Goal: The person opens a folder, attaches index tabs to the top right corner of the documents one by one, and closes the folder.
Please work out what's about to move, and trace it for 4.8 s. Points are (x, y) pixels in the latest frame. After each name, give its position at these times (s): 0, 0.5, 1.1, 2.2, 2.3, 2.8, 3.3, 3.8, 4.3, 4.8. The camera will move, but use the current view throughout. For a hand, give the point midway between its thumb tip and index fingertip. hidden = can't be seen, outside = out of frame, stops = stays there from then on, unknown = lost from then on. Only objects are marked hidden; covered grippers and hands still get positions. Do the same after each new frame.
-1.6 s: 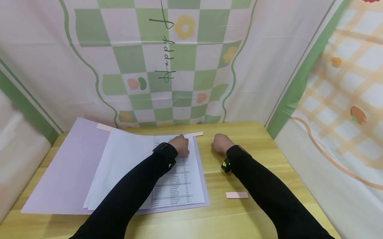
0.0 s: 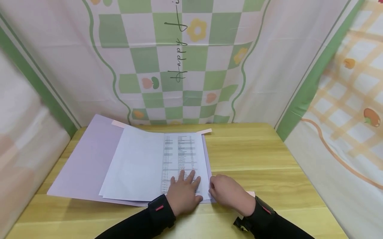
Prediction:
white printed sheet with pink tab: (184, 165) (184, 165) (182, 164) (183, 163) (183, 162) (180, 160) (180, 161) (179, 160) (173, 159) (157, 158)
right hand: (218, 191) (218, 192) (218, 192) (206, 187) (206, 188) (214, 189) stops

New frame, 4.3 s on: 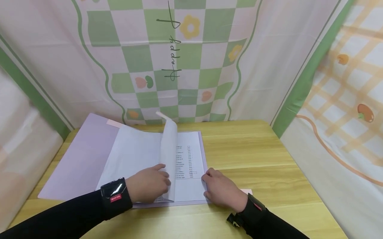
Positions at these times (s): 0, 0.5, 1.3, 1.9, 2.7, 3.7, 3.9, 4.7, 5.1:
white printed sheet with pink tab: (169, 159) (153, 159) (136, 165) (134, 164) (131, 156) (126, 147) (120, 151) stops
left hand: (166, 195) (145, 190) (128, 198) (161, 197) (163, 169) (164, 160) (164, 163) (164, 152) (164, 148)
right hand: (210, 187) (210, 187) (211, 187) (211, 187) (210, 185) (210, 185) (201, 184) (164, 199) (163, 199)

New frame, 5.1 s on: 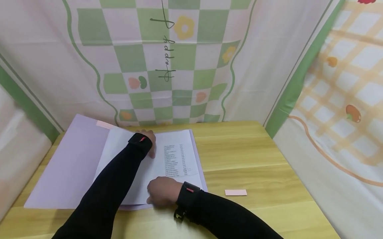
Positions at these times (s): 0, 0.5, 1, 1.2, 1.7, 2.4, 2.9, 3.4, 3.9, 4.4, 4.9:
pad of pink index tabs: (236, 193) (236, 193) (236, 193) (236, 193) (236, 193) (227, 195) (220, 195) (182, 190) (156, 197) (146, 205) (142, 213)
left hand: (158, 149) (158, 147) (159, 145) (158, 146) (164, 171) (160, 204) (166, 205) (194, 181) (193, 177) (191, 177) (190, 178)
right hand: (157, 202) (156, 201) (176, 203) (195, 199) (234, 192) (241, 196) (235, 192) (205, 182) (191, 179) (190, 179) (194, 181)

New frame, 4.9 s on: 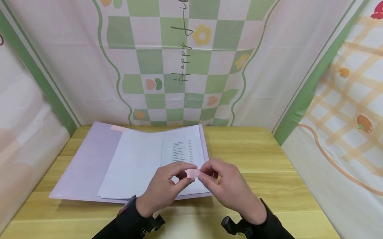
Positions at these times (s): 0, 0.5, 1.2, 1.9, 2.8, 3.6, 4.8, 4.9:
pad of pink index tabs: (193, 173) (194, 174) (191, 172) (188, 165) (237, 196) (237, 199) (229, 202) (229, 202)
single pink index tab: hidden hidden (192, 171) (206, 165) (234, 155) (230, 164) (229, 154) (225, 146)
left hand: (202, 175) (203, 176) (200, 175) (191, 163) (238, 202) (237, 205) (204, 157) (200, 144)
right hand: (206, 178) (205, 179) (205, 180) (219, 172) (247, 162) (243, 170) (239, 157) (235, 151)

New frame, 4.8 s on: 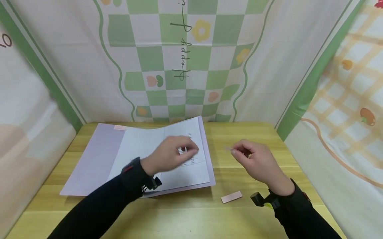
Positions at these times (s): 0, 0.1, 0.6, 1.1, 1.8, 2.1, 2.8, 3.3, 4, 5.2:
single pink index tab: (229, 149) (225, 142) (196, 111) (188, 111) (193, 122) (193, 123) (195, 124) (198, 125) stops
left hand: (204, 153) (200, 140) (190, 108) (185, 111) (189, 121) (191, 123) (196, 128) (198, 129) stops
right hand: (239, 153) (235, 147) (207, 114) (196, 115) (202, 126) (202, 128) (204, 128) (205, 128) (205, 129) (206, 131)

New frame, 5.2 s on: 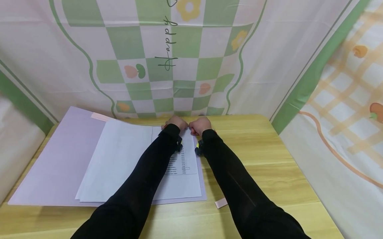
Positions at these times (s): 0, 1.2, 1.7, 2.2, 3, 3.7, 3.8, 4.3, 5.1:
purple folder: (112, 162) (112, 162) (112, 162) (114, 167) (121, 167) (125, 164) (125, 164) (130, 162) (134, 161)
white printed sheet with pink tab: (119, 160) (119, 160) (119, 160) (119, 160) (119, 160) (119, 160) (119, 160) (119, 160) (115, 182)
single pink index tab: (189, 126) (197, 129) stops
right hand: (197, 128) (212, 132) (215, 144) (205, 161) (207, 181) (207, 181) (207, 181) (177, 185) (128, 196)

